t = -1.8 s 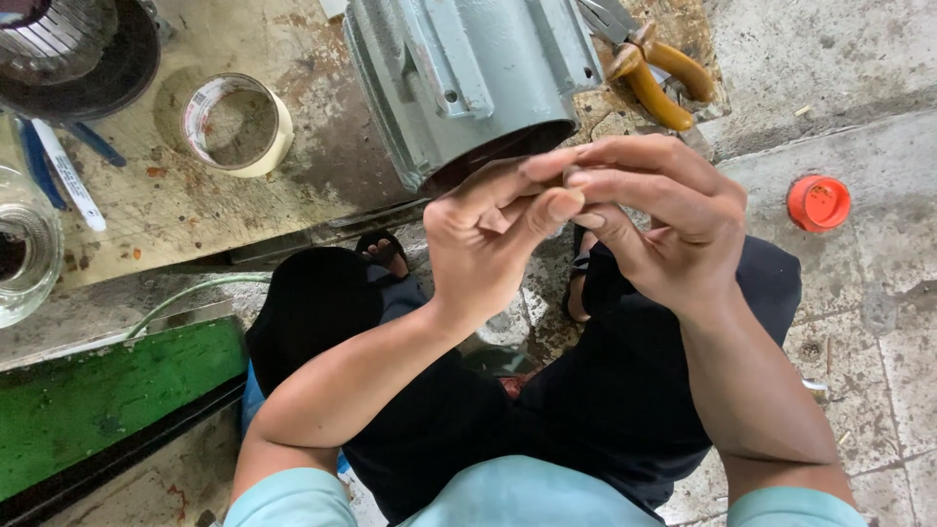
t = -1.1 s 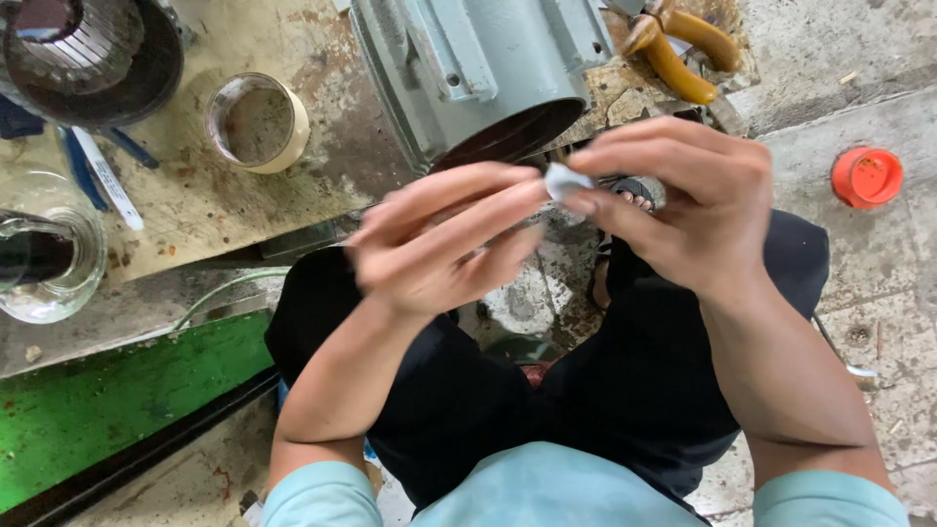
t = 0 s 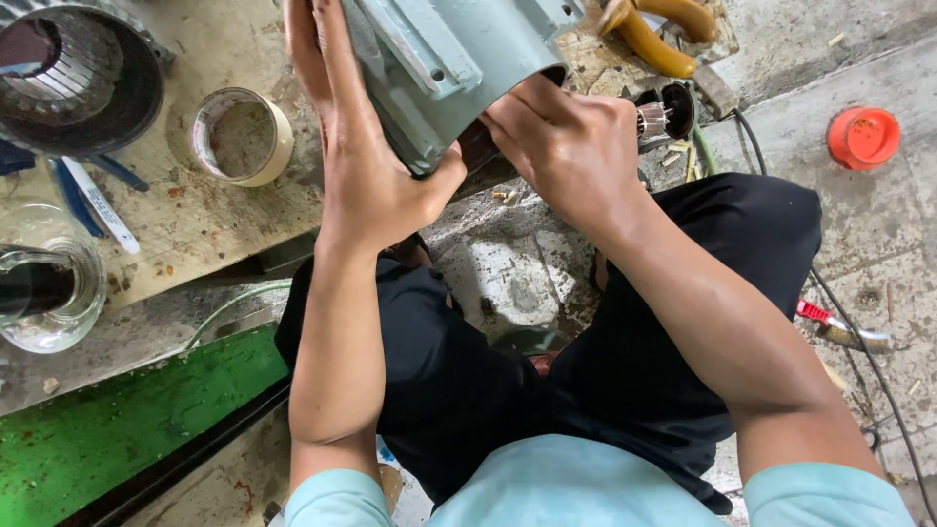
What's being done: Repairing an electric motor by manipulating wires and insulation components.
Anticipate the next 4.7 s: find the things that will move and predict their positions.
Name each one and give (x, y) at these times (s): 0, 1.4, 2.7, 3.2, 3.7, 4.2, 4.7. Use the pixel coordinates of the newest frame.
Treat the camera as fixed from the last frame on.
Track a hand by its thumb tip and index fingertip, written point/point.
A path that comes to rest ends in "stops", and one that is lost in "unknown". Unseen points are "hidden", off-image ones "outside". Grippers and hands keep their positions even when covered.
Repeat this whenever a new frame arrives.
grey finned motor housing: (451, 56) (451, 60) (422, 52) stops
small white insulation paper piece: hidden hidden hidden (556, 120) (533, 152) (534, 156) (549, 151)
left hand: (454, 133)/(331, 8) (471, 135)/(343, 10) (431, 154)/(287, 19) (573, 182)/(576, 157) (543, 165)/(519, 89) (524, 166)/(486, 116) (533, 164)/(531, 127)
right hand: (501, 111)/(497, 95) (496, 119)/(498, 114) (552, 30)/(555, 3) (579, 110)/(572, 106) (535, 170)/(560, 163) (532, 170)/(546, 118) (568, 160)/(562, 144)

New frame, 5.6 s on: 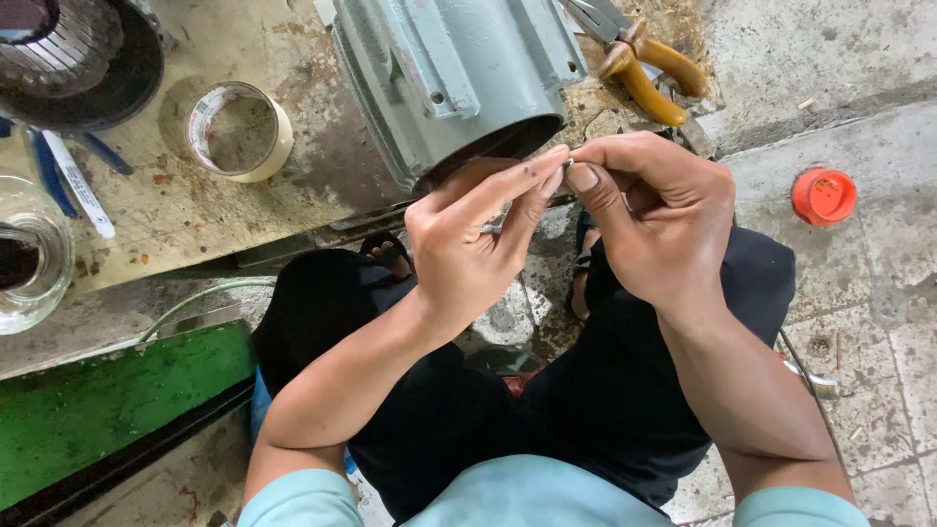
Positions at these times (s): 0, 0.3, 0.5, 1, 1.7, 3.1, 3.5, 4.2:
yellow-handled long-nose pliers: (634, 56) (634, 56) (634, 56) (634, 56) (632, 57) (600, 218) (647, 180) (690, 206)
small white insulation paper piece: (567, 164) (577, 157) (565, 168) (554, 182) (559, 187) (537, 178) (557, 193) (590, 207)
left hand: (555, 181)/(557, 155) (569, 196)/(566, 158) (561, 193)/(545, 166) (546, 177)/(534, 160) (545, 186)/(552, 163) (532, 203)/(526, 157) (558, 221)/(536, 185) (568, 207)/(576, 180)
right hand: (572, 173)/(575, 164) (575, 160)/(580, 159) (564, 179)/(572, 171) (560, 187)/(563, 172) (596, 110)/(630, 58) (559, 236)/(572, 161) (582, 223)/(582, 154) (606, 216)/(607, 196)

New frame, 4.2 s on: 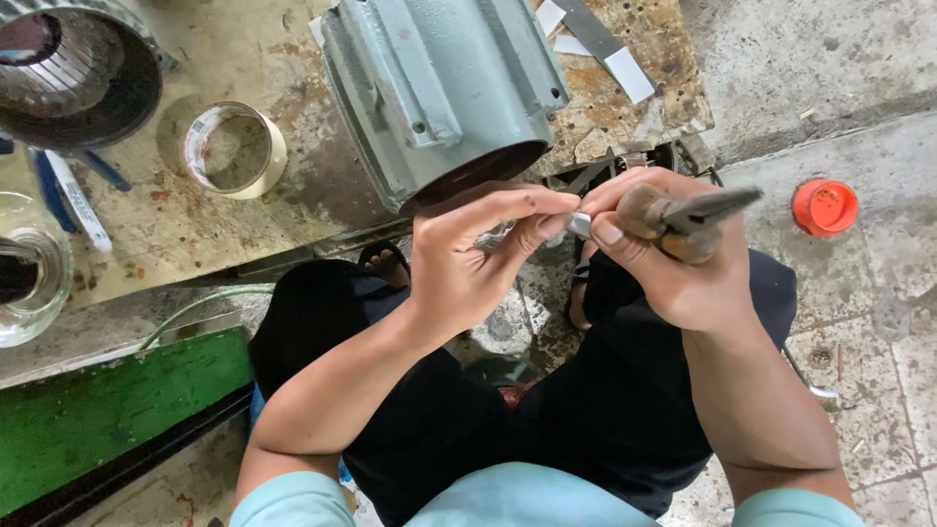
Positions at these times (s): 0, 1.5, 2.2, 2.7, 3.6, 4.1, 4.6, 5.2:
yellow-handled long-nose pliers: (674, 224) (586, 214) (578, 217) (652, 119) (608, 89) stops
small white insulation paper piece: (578, 224) (530, 198) (529, 182) (521, 160) (549, 190) (549, 186) (556, 199) (557, 193)
left hand: (557, 224)/(563, 199) (521, 197)/(526, 185) (522, 200)/(518, 168) (513, 186)/(516, 145) (543, 209)/(531, 177) (548, 215)/(534, 179) (536, 224)/(514, 197) (549, 219)/(539, 196)
right hand: (595, 232)/(595, 213) (544, 223)/(551, 220) (554, 241)/(544, 192) (636, 151)/(661, 91) (558, 189)/(577, 172) (564, 189)/(560, 169) (565, 203)/(589, 181) (551, 193)/(581, 186)

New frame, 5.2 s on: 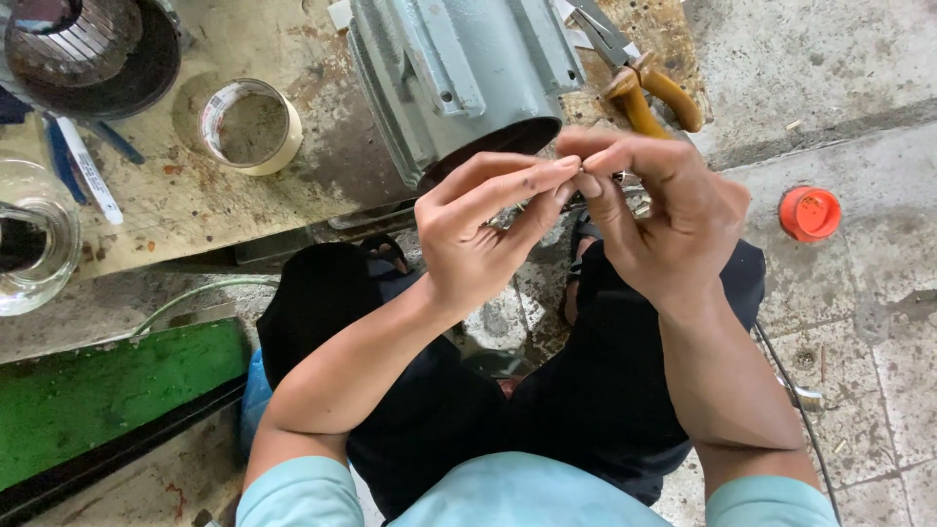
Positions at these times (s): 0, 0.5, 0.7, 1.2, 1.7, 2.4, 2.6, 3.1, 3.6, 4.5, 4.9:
small white insulation paper piece: (580, 170) (577, 181) (576, 185) (568, 176) (561, 221) (487, 147) hidden hidden hidden hidden hidden
left hand: (569, 197)/(564, 170) (570, 209)/(566, 189) (565, 206)/(548, 169) (551, 215)/(546, 165) (557, 240)/(539, 207) (404, 52)/outside (391, 55)/outside (399, 72)/outside (411, 79)/outside (322, 5)/outside (328, 18)/outside
right hand: (573, 170)/(604, 162) (593, 191)/(581, 174) (591, 179)/(618, 152) (550, 221)/(556, 193) (556, 241)/(568, 194) (503, 148)/(496, 146) (497, 135)/(493, 137) (511, 128)/(515, 151) (505, 133)/(513, 133) (499, 147)/(507, 113) (498, 134)/(499, 115)

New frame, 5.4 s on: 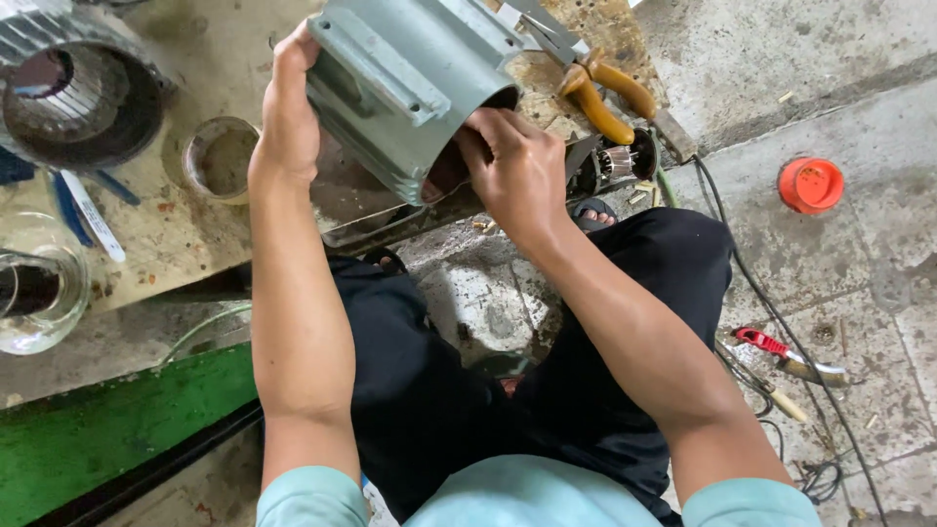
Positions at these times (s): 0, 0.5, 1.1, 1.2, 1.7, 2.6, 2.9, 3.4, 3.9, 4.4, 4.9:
grey finned motor housing: (413, 85) (411, 82) (401, 84) (393, 72) (383, 72) stops
small white insulation paper piece: hidden hidden hidden hidden (551, 131) (524, 160) (522, 151) (536, 152) (519, 169) (517, 172) (499, 177)
left hand: (296, 50)/(335, 11) (291, 43)/(322, 5) (424, 146)/(390, 70) (406, 138)/(377, 63) (444, 153)/(415, 76) (511, 178)/(504, 151) (511, 174)/(502, 152) (520, 178)/(510, 150) (514, 176)/(498, 158) (507, 171)/(494, 161) (484, 167)/(493, 161)
right hand: (469, 131)/(471, 112) (492, 153)/(471, 135) (499, 135)/(491, 92) (486, 154)/(476, 108) (574, 130)/(581, 117) (538, 175)/(538, 158) (528, 159)/(531, 149) (535, 150)/(544, 144) (518, 172)/(536, 158) (519, 172)/(531, 159) (503, 182)/(510, 177)

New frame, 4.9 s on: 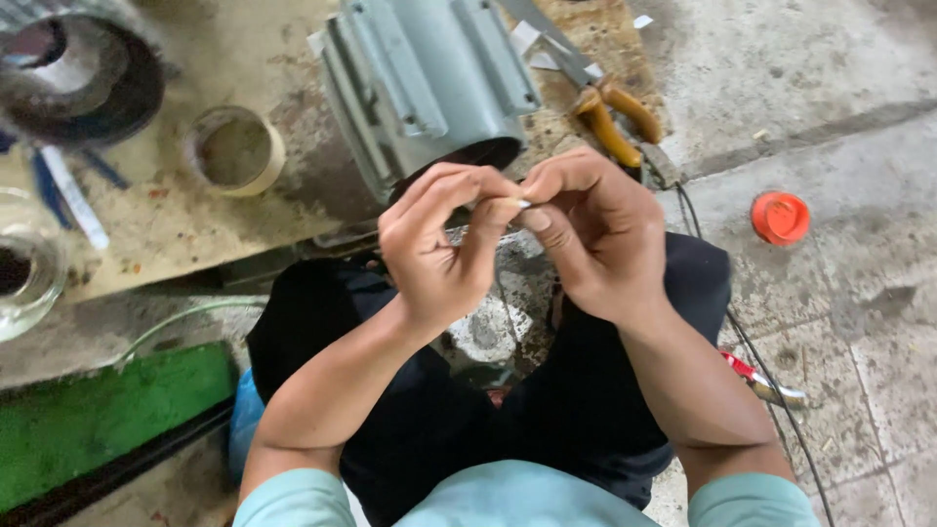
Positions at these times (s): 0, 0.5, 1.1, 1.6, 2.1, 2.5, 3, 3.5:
yellow-handled long-nose pliers: (597, 95) (597, 95) (645, 104) (556, 220) (551, 216) (551, 218) (544, 217) (556, 207)
small white insulation paper piece: (523, 203) (524, 194) (513, 190) (500, 176) (506, 177) (505, 177) (500, 176) (518, 186)
left hand: (512, 195)/(520, 188) (515, 191)/(523, 186) (501, 203)/(501, 167) (494, 193)/(489, 159) (497, 193)/(493, 161) (495, 192)/(489, 161) (493, 195)/(485, 163) (507, 203)/(503, 169)
right hand: (524, 208)/(531, 203) (527, 196)/(536, 193) (605, 129)/(626, 74) (545, 249)/(524, 194) (536, 240)/(530, 179) (536, 254)/(518, 183) (529, 239)/(524, 173) (546, 218)/(527, 169)

